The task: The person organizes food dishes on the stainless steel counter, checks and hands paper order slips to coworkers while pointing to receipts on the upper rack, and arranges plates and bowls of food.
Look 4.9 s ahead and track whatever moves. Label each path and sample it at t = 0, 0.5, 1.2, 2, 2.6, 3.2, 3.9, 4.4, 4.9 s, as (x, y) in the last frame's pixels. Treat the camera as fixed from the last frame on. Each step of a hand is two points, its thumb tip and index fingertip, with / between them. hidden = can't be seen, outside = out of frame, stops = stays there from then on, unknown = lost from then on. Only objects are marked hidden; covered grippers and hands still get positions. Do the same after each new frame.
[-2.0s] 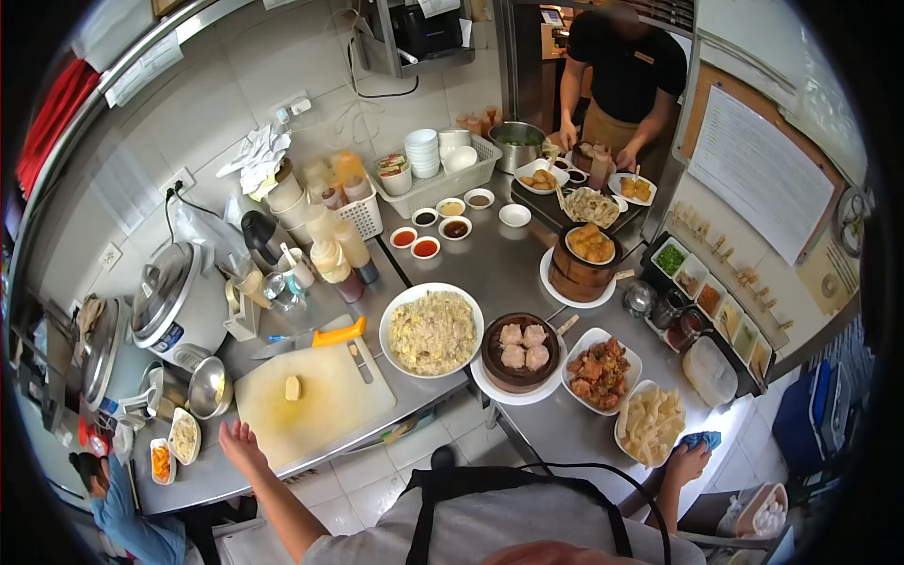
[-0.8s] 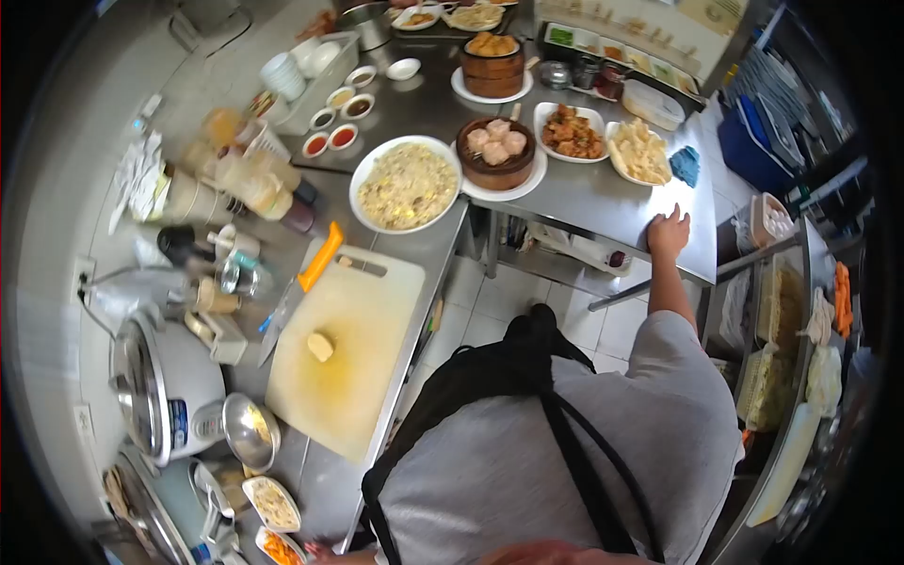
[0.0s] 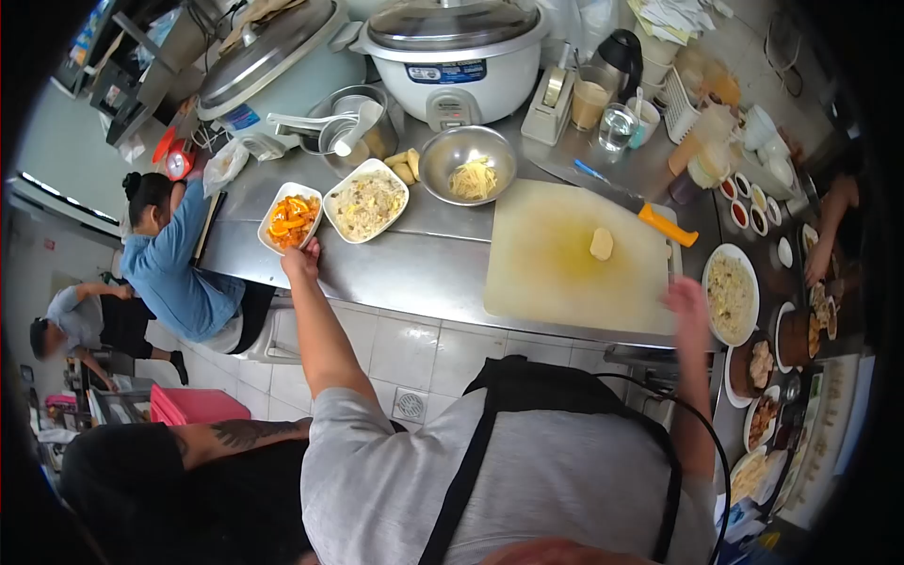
square white dish of chicken with orange slices: (291, 220) (306, 286) (385, 251) (765, 375) (790, 348) (798, 293) (789, 280) (784, 267) (783, 262)
square white dish of fried rice: (366, 201) (366, 202) (577, 288) (727, 525) (683, 544) (691, 535) (730, 523) stops
stacked bamboo steamers on a white plate: (799, 336) (799, 336) (799, 336) (799, 336) (799, 336) (799, 336) (799, 336) (799, 336) (798, 316)
left hand: (294, 244)/(299, 236) (300, 316)/(306, 309) (362, 294)/(369, 284) (742, 373)/(745, 357) (775, 342)/(775, 329) (782, 283)/(781, 275) (770, 274)/(769, 261) (765, 260)/(763, 249) (762, 256)/(761, 247)
right hand: (673, 294)/(672, 281) (394, 203)/(400, 187) (621, 315)/(619, 288) (709, 552)/(718, 547) (673, 562)/(678, 560) (686, 552)/(683, 551) (784, 373)/(780, 371) (783, 360)/(780, 359) (783, 349)/(780, 346)

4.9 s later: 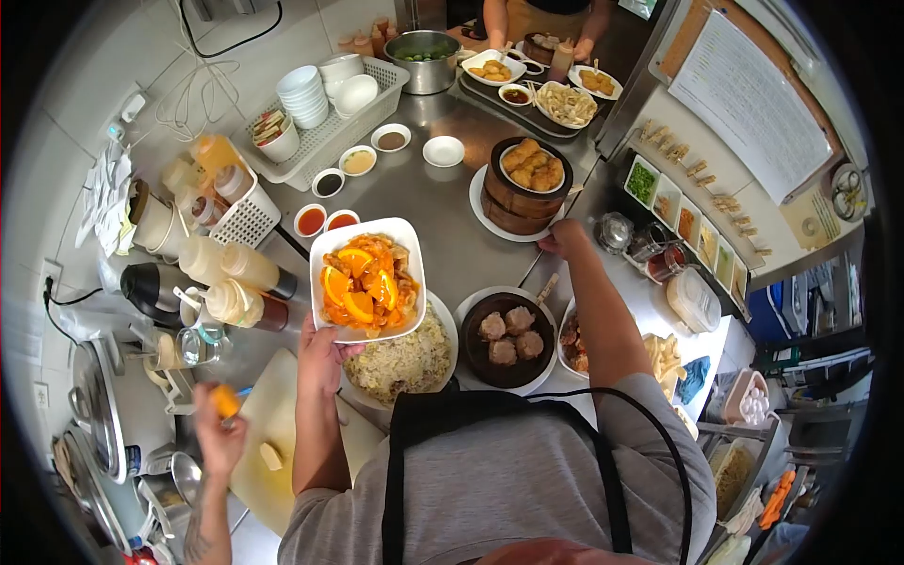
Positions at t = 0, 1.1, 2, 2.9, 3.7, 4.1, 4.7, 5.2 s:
square white dish of chicken with orange slices: (367, 281) (386, 247) (447, 205) (466, 176) (455, 170) (463, 166) stops
square white dish of fried rice: (685, 421) hidden hidden (671, 445) (571, 190) (538, 185) stops
stacked bamboo steamers on a white plate: (524, 188) (501, 110) stops
left hand: (334, 327)/(334, 303) (348, 295)/(346, 272) (414, 225)/(413, 214) (442, 198)/(450, 202) (426, 189)/(417, 183) (433, 181)/(426, 175) unknown
right hand: (552, 226)/(546, 225) (522, 145)/(518, 146) (599, 132)/(590, 120) (674, 472)/(674, 462) (602, 212)/(593, 208) (565, 206)/(557, 204) (589, 192)/(567, 214) (592, 202)/(569, 226)

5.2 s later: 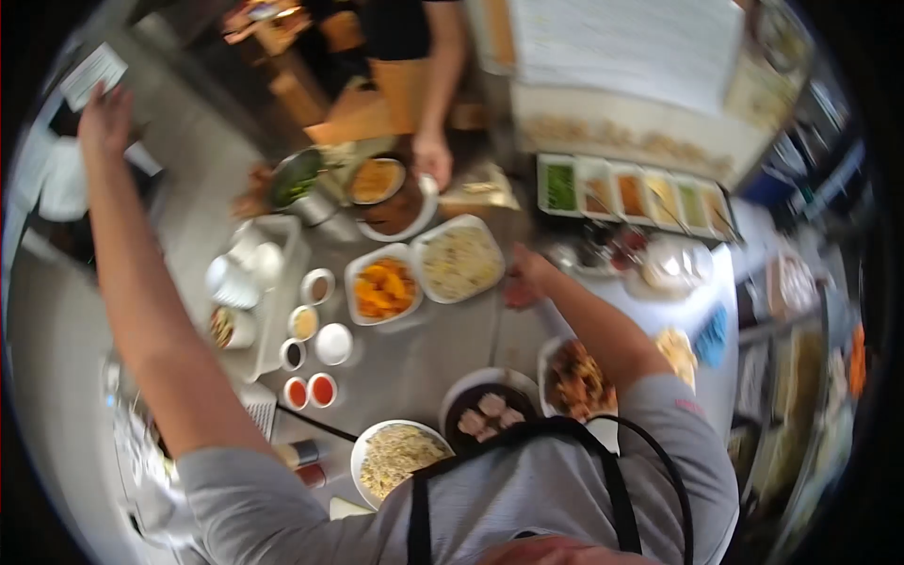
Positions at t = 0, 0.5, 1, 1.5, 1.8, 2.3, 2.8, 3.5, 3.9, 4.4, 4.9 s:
small printed order slip: (93, 76) (328, 193) (339, 320) (307, 380) (287, 394) (274, 412) (262, 432) (133, 474) (141, 464) hidden hidden
wooden clothespin: hidden (622, 137) (471, 206) (469, 203) (479, 204) stops
left hand: (104, 85)/(111, 82) (325, 240)/(330, 218) (346, 372)/(346, 339) (317, 424)/(321, 392) (298, 438)/(304, 401) (260, 465)/(262, 449) (255, 456)/(262, 454) (109, 446)/(108, 446) (135, 437)/(135, 438) (50, 334)/(55, 333) unknown
right hand: (517, 245)/(511, 276) (628, 137)/(628, 133) (480, 204)/(483, 199) (473, 200)/(478, 194) (366, 295)/(372, 279) (269, 406)/(267, 398) (259, 424)/(258, 415) (411, 380)/(405, 357) (426, 379)/(421, 349) stops

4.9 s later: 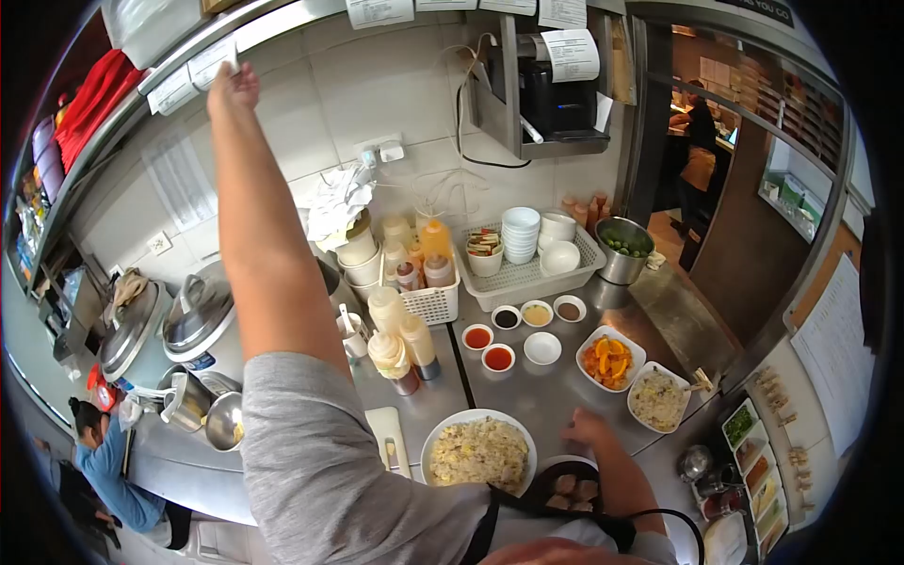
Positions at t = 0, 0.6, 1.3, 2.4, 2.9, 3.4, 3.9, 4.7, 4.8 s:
long curled order slip: (571, 55) (571, 55) (566, 48) (431, 280) (168, 490) (144, 503) (191, 533) outside outside
left hand: (221, 65)/(233, 67) (332, 15)/(342, 23) (543, 60)/(533, 54) (392, 252)/(391, 239) (171, 467)/(171, 465) (158, 508)/(152, 494) (197, 546)/(189, 537) outside outside
right hand: (563, 436)/(577, 420) (566, 434)/(579, 420) (567, 433)/(579, 421) (569, 437)/(579, 429) (296, 452)/(307, 434) (152, 479)/(157, 474) (315, 201)/(340, 154) (497, 19)/outside (500, 8)/outside

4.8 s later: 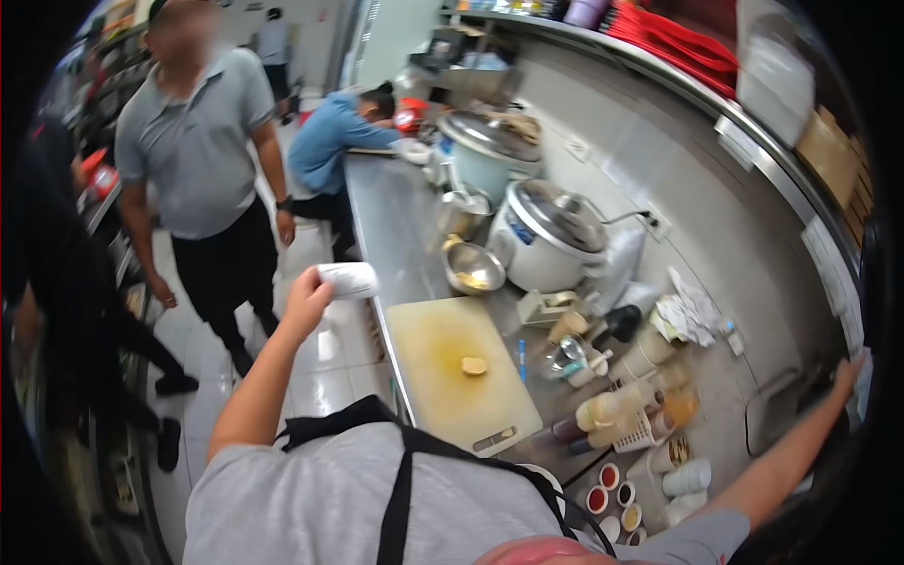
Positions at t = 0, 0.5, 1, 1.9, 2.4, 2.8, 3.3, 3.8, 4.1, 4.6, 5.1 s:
long curled order slip: (346, 281) (345, 279) (332, 285) (346, 285) (318, 287) (312, 297) (348, 277) (351, 282) (342, 284) (349, 285) (342, 288)
left hand: (330, 286)/(335, 281) (329, 285)/(332, 280) (314, 288)/(318, 279) (327, 286)/(331, 280) (302, 291)/(306, 285) (295, 298)/(297, 292) (328, 277)/(332, 271) (335, 285)/(340, 280) (325, 286)/(329, 283) (332, 286)/(336, 282) (325, 289)/(329, 285)

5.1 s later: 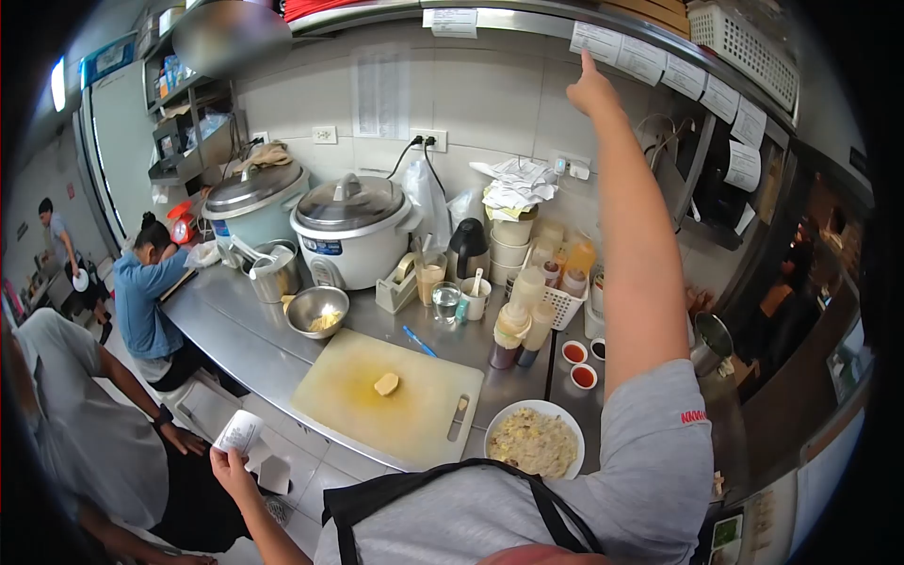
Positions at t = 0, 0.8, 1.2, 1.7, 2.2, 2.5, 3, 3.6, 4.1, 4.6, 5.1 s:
long curled order slip: (239, 434) (233, 445) (229, 455) (229, 448) (232, 438) (240, 485) (270, 560) hidden hidden hidden hidden
left hand: (230, 447)/(229, 441) (227, 457)/(224, 449) (223, 469)/(221, 463) (222, 461)/(220, 454) (228, 452)/(224, 447) (232, 485)/(227, 482) outside (243, 458)/(240, 457) (260, 472)/(256, 470) (245, 476)/(240, 474) (228, 456)/(223, 454)
right hand: (583, 90)/(587, 53) (588, 83)/(591, 47) (498, 67)/(493, 36) (557, 79)/(591, 48) (679, 112)/(709, 98) (699, 118)/(720, 100) (705, 106)/(715, 93) (714, 115)/(735, 99) (706, 123)/(716, 94) (611, 89)/(612, 52) (583, 85)/(588, 50)

